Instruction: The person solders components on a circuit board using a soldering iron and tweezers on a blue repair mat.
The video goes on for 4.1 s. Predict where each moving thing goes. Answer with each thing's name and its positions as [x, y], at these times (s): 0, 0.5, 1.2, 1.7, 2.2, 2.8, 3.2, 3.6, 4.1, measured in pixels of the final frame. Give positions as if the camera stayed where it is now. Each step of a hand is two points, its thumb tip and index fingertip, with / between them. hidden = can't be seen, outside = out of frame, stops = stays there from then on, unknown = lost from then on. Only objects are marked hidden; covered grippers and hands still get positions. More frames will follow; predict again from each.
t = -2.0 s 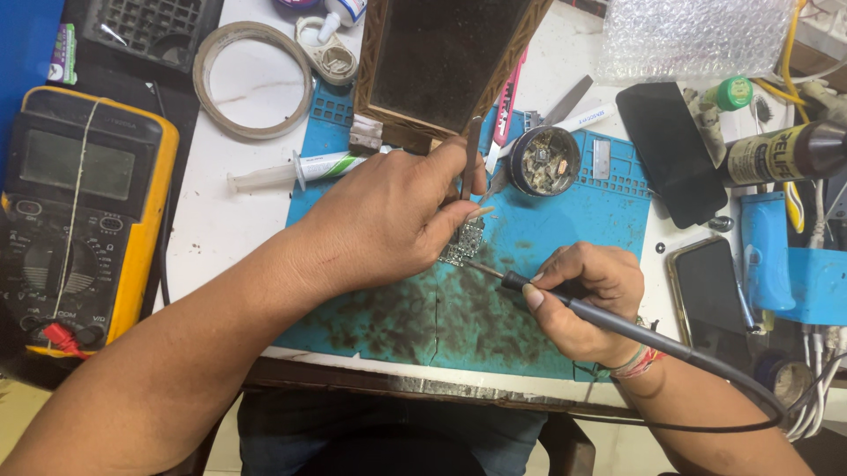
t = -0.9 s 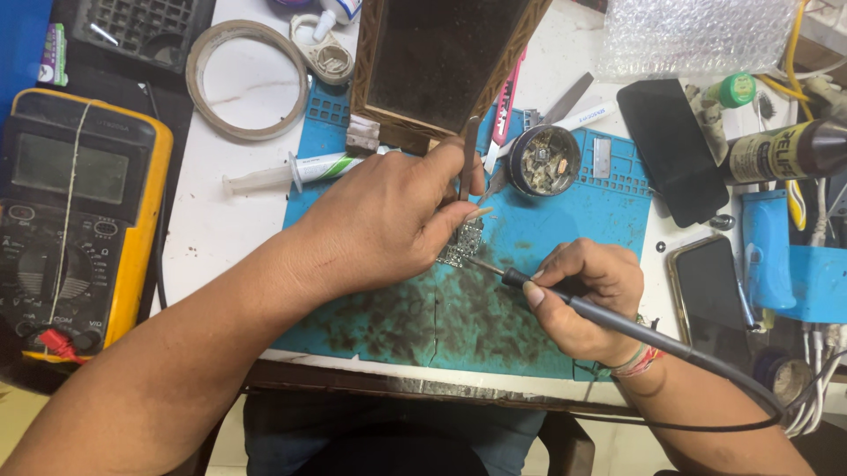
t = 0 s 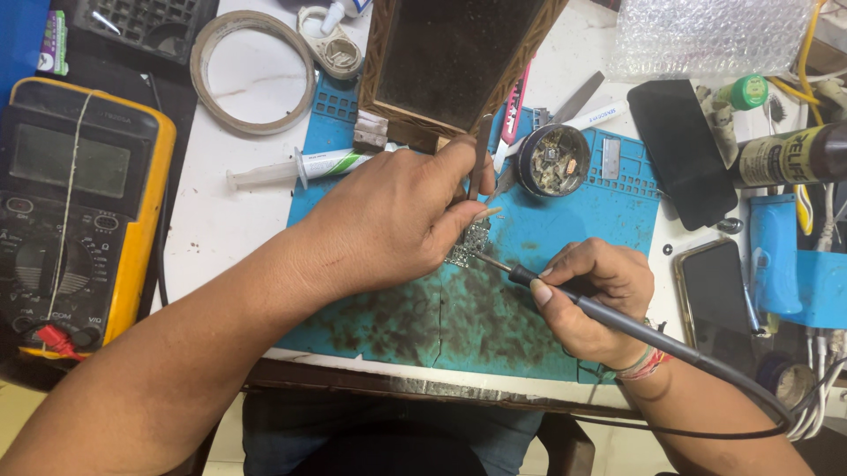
grey soldering iron: [607, 315] [606, 315] [604, 315] [604, 317] [605, 318] [635, 316] [651, 314] [629, 294] [613, 290]
metal tweezers: [478, 165] [478, 165] [477, 166] [478, 165] [479, 168] [473, 183] [464, 192] stops
small circuit board: [467, 243] [468, 243] [467, 243] [466, 243] [468, 245] [462, 241] [464, 244] [457, 251] [451, 252]
left hand: [480, 211]/[475, 187] [482, 209]/[477, 184] [480, 212]/[473, 191] [480, 211]/[474, 187] [480, 212]/[474, 188] [448, 209]/[421, 196] [463, 270]/[445, 229] [435, 289]/[449, 217] [442, 288]/[415, 214]
right hand: [542, 281]/[556, 282] [540, 283]/[555, 282] [538, 282]/[553, 283] [538, 284]/[553, 282] [537, 285]/[552, 283] [575, 279]/[592, 277] [593, 268]/[603, 266] [573, 267]/[582, 262] [546, 279]/[560, 265]

